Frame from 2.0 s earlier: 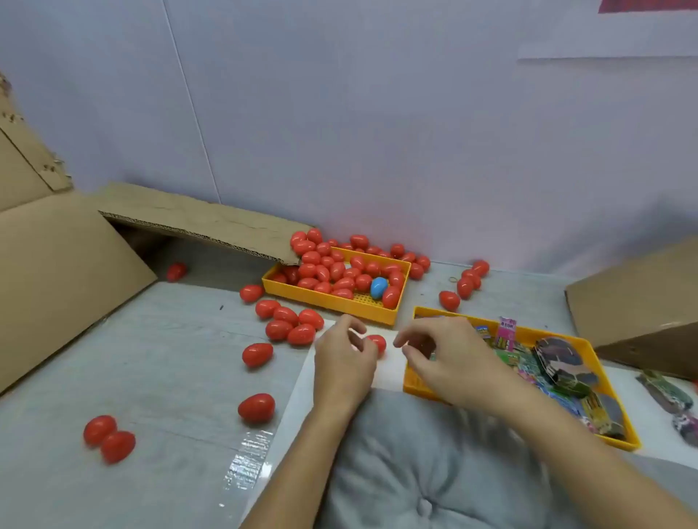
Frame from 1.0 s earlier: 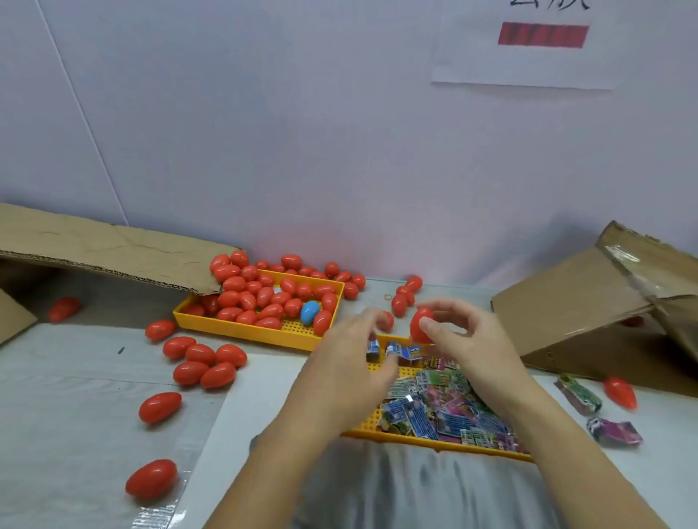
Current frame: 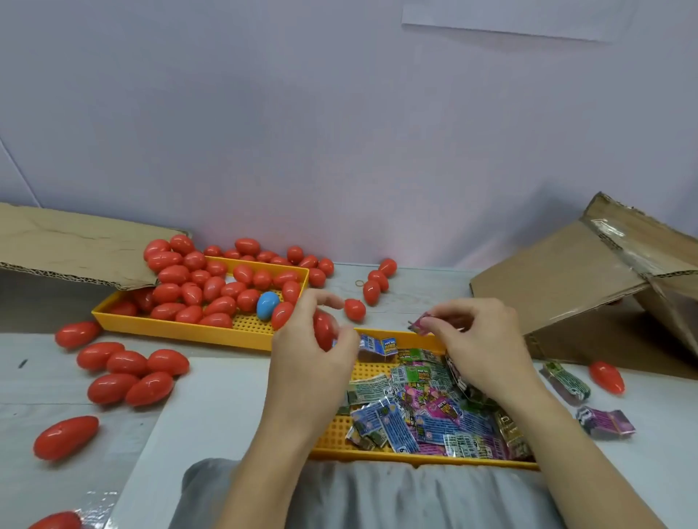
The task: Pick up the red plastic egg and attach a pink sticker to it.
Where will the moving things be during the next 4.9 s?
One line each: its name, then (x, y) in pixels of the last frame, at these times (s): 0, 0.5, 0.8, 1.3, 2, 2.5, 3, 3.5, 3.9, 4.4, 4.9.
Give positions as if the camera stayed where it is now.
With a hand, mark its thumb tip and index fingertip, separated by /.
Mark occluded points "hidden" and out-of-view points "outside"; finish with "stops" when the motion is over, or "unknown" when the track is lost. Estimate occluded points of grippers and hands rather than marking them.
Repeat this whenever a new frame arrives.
red plastic egg: (324, 329) (367, 351) (365, 346) (368, 349) (370, 356) (370, 355) (370, 346) (398, 336) (404, 341) (400, 344) (392, 338)
pink sticker sleeve: (420, 325) (405, 341) (398, 329) (406, 335) (414, 348) (414, 348) (433, 329) (428, 330) (430, 323) (422, 329) (408, 331)
left hand: (347, 320)/(353, 312) (419, 341)/(413, 358) (422, 333)/(412, 338) (411, 327)/(414, 344) (411, 351)/(414, 346) (411, 345)/(408, 359) (370, 330)/(394, 322) (418, 345)/(405, 326) (418, 350)/(412, 328) (417, 351)/(408, 327) (417, 336)/(408, 319)
right hand: (420, 317)/(421, 329) (418, 331)/(411, 333) (413, 331)/(398, 342) (420, 339)/(412, 348) (418, 336)/(419, 346) (420, 338)/(412, 342) (438, 321)/(435, 324) (440, 314)/(435, 317) (448, 314)/(437, 314) (442, 320)/(428, 321) (421, 335)/(418, 331)

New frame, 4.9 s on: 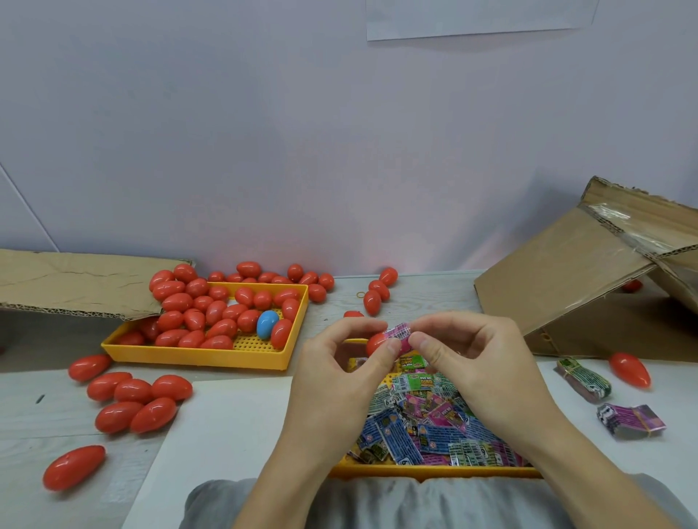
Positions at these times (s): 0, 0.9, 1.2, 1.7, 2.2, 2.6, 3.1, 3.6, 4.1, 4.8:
red plastic egg: (380, 345) (386, 341) (389, 343) (390, 347) (380, 332) (387, 332) (385, 342) (381, 341) (390, 350) (401, 334)
pink sticker sleeve: (399, 337) (405, 336) (410, 336) (409, 340) (393, 320) (393, 320) (391, 332) (384, 333) (392, 333) (406, 347)
left hand: (404, 340)/(395, 324) (411, 350)/(392, 316) (415, 354)/(394, 318) (417, 358)/(394, 320) (397, 333)/(390, 314) (398, 329)/(391, 315) (403, 338)/(391, 328) (407, 332)/(418, 346) (399, 319)/(425, 348) (412, 327)/(438, 368)
right hand: (408, 339)/(403, 334) (413, 328)/(406, 325) (420, 323)/(406, 328) (415, 329)/(405, 333) (398, 346)/(394, 317) (377, 352)/(393, 312) (385, 367)/(385, 321) (386, 368)/(377, 316) (382, 371)/(375, 315) (398, 363)/(382, 313)

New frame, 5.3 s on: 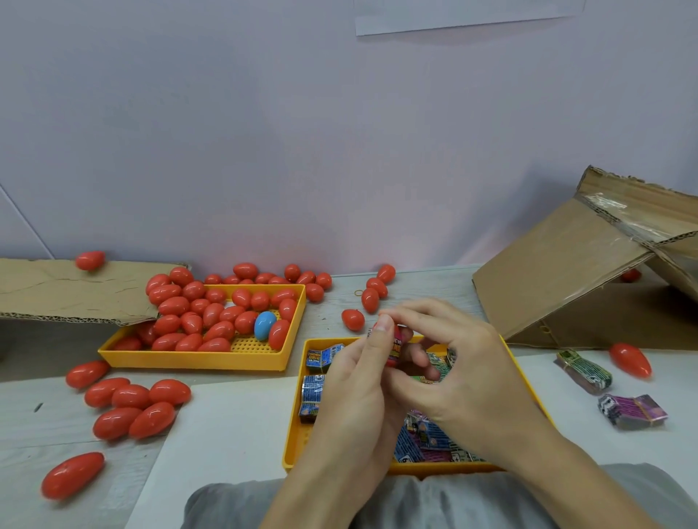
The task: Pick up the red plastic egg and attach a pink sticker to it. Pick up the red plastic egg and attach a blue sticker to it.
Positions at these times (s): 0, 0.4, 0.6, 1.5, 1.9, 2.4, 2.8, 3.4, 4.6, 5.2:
red plastic egg: (397, 339) (383, 340) (381, 341) (397, 337) (399, 330) (403, 327) (369, 325) (570, 173) hidden hidden
pink sticker sleeve: (398, 342) (379, 349) (376, 350) (402, 339) (399, 332) (402, 329) (368, 323) (572, 186) hidden hidden
red plastic egg: (352, 320) (352, 320) (352, 320) (352, 320) (352, 320) (352, 320) (352, 320) (352, 320) (352, 320) (381, 307)
left hand: (393, 316)/(429, 338) (409, 327)/(416, 360) (405, 325)/(418, 360) (395, 322)/(406, 331) (376, 317)/(410, 320) (391, 333)/(424, 337) (389, 322)/(362, 319) (436, 363)/(393, 321) (347, 297)/(342, 297) (367, 315)/(361, 306)
right hand: (382, 367)/(369, 319) (373, 370)/(371, 318) (386, 373)/(368, 320) (396, 365)/(378, 316) (407, 355)/(384, 307) (388, 349)/(388, 295) (383, 314)/(374, 313) (564, 178)/(565, 165) (441, 316)/(422, 315) (453, 310)/(437, 303)

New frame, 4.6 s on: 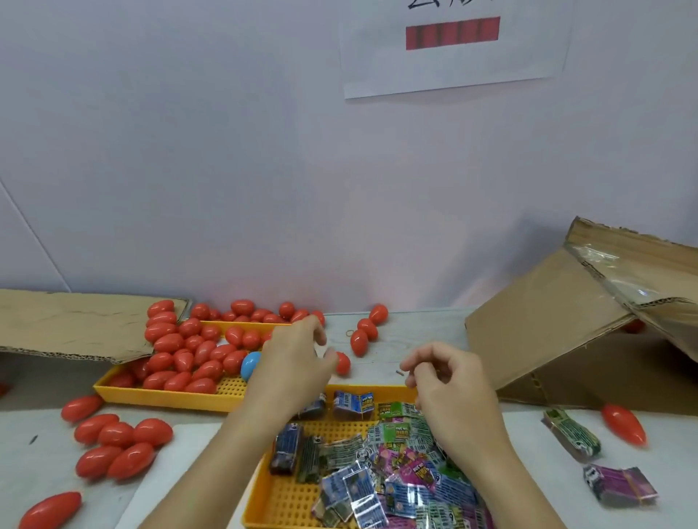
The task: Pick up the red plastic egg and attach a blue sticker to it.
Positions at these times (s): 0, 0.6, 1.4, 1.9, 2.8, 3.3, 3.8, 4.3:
red plastic egg: (341, 364) (372, 349) (317, 388) (327, 351) (330, 357) (332, 352) (330, 357) (332, 364)
left hand: (331, 343)/(326, 344) (356, 358)/(352, 347) (317, 372)/(331, 366) (343, 353)/(328, 325) (352, 368)/(334, 328) (331, 358)/(341, 334) (324, 351)/(357, 347) (323, 362)/(377, 349)
right hand: (419, 369)/(396, 371) (432, 363)/(410, 358) (366, 377)/(350, 370) (331, 379)/(328, 338) (335, 375)/(322, 339) (335, 375)/(334, 331) (320, 382)/(328, 337) (312, 388)/(322, 342)

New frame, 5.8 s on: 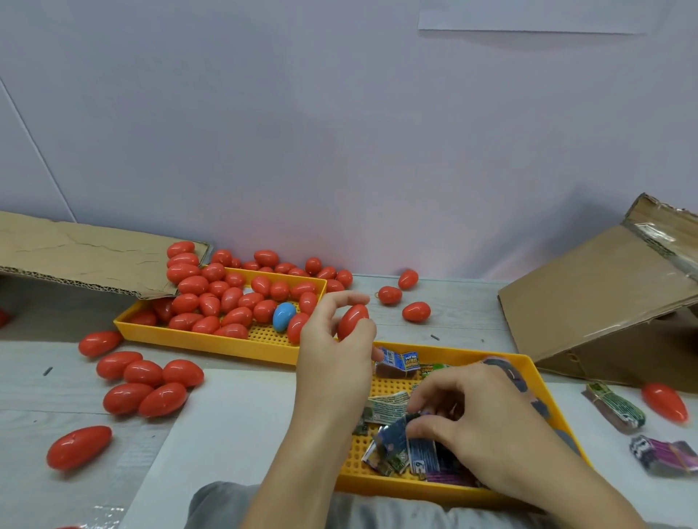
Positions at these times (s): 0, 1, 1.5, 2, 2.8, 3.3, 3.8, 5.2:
red plastic egg: (352, 322) (377, 338) (387, 353) (389, 350) (388, 345) (408, 359) (399, 355) (430, 337)
blue sticker sleeve: (418, 425) (430, 380) (438, 345) (439, 339) (438, 346) (456, 351) (443, 351) (454, 322)
left hand: (367, 317)/(376, 297) (396, 337)/(406, 335) (445, 352)/(439, 357) (458, 350)/(436, 354) (426, 337)/(442, 328) (450, 343)/(453, 337) (435, 343)/(439, 356) (451, 350)/(441, 321)
right hand: (399, 427)/(408, 417) (435, 366)/(435, 375) (456, 343)/(443, 329) (460, 351)/(439, 350) (459, 360)/(428, 361) (464, 349)/(448, 366) (449, 344)/(443, 362) (473, 320)/(457, 334)

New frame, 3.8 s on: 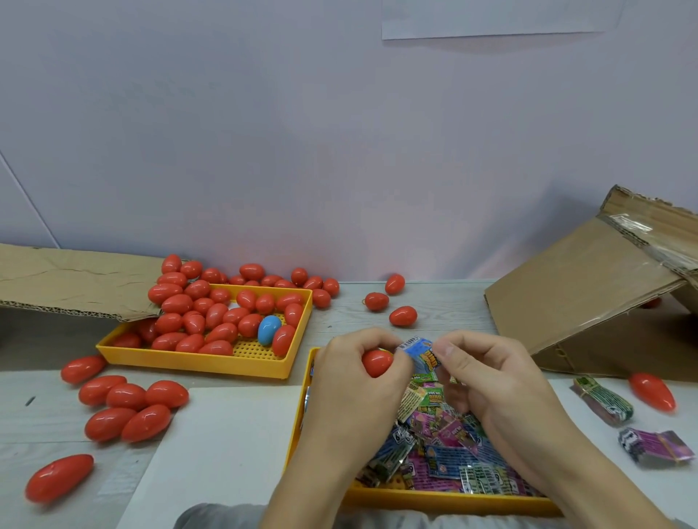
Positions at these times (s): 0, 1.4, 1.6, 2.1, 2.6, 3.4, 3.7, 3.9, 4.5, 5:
red plastic egg: (377, 362) (406, 342) (403, 337) (403, 341) (414, 343) (415, 348) (415, 347) (418, 349) (398, 333) (409, 338)
blue sticker sleeve: (420, 356) (427, 325) (424, 321) (422, 329) (438, 339) (439, 343) (437, 342) (439, 342) (420, 320) (426, 324)
left hand: (412, 348)/(417, 361) (427, 354)/(415, 325) (432, 344)/(413, 320) (436, 346)/(412, 325) (441, 349)/(427, 316) (447, 369)/(425, 316) (442, 364)/(428, 318) (447, 367)/(429, 317) (425, 337)/(414, 312) (434, 339)/(419, 320)
right hand: (422, 348)/(419, 367) (445, 323)/(431, 338) (438, 329)/(425, 337) (440, 334)/(427, 327) (454, 325)/(436, 327) (449, 328)/(431, 326) (449, 331)/(432, 326) (454, 335)/(435, 323) (424, 358)/(419, 315) (398, 354)/(425, 314)

